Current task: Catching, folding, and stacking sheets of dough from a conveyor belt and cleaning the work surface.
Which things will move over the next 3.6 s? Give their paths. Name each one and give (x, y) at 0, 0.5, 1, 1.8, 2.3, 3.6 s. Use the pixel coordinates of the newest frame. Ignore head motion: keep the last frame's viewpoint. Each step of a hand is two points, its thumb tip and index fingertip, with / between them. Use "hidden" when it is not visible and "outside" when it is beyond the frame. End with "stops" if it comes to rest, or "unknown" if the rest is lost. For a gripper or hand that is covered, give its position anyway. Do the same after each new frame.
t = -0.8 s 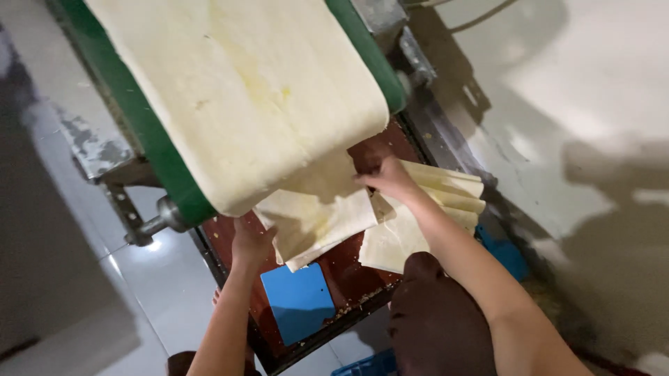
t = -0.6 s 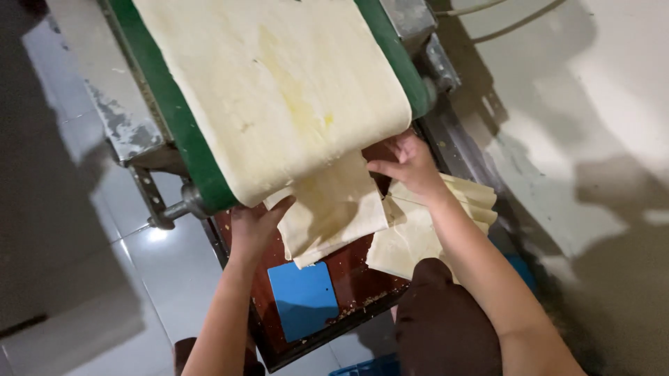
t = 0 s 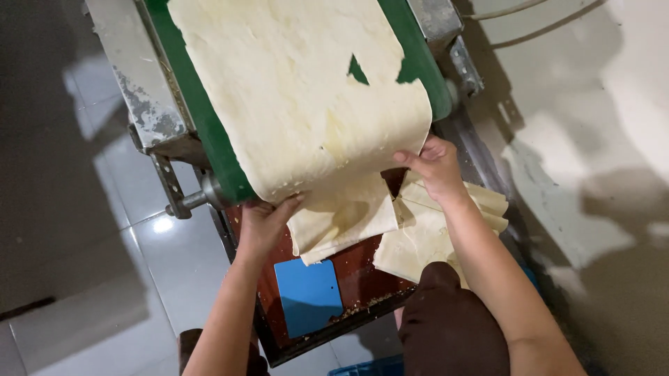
pale dough sheet: (316, 136) (327, 144) (334, 140) (336, 183) (342, 210) (328, 247)
left hand: (312, 194)/(305, 195) (312, 221)/(307, 226) (313, 237)/(302, 243) (271, 217)/(269, 234) (295, 202)/(272, 213) (309, 204)/(299, 198)
right hand: (392, 154)/(404, 144) (384, 195)/(389, 193) (378, 207)/(394, 206) (407, 171)/(403, 185) (365, 176)/(379, 176) (349, 183)/(363, 187)

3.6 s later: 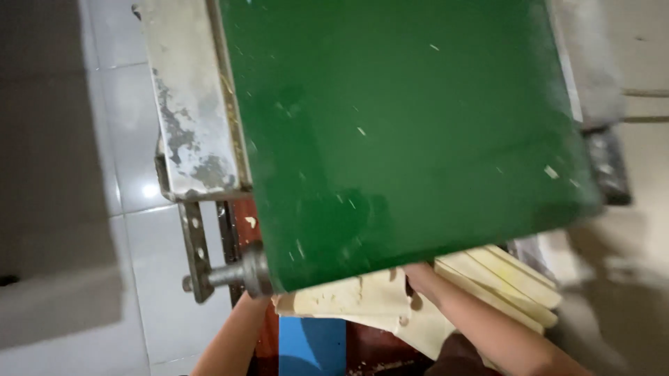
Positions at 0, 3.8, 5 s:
pale dough sheet: (345, 298) hidden outside

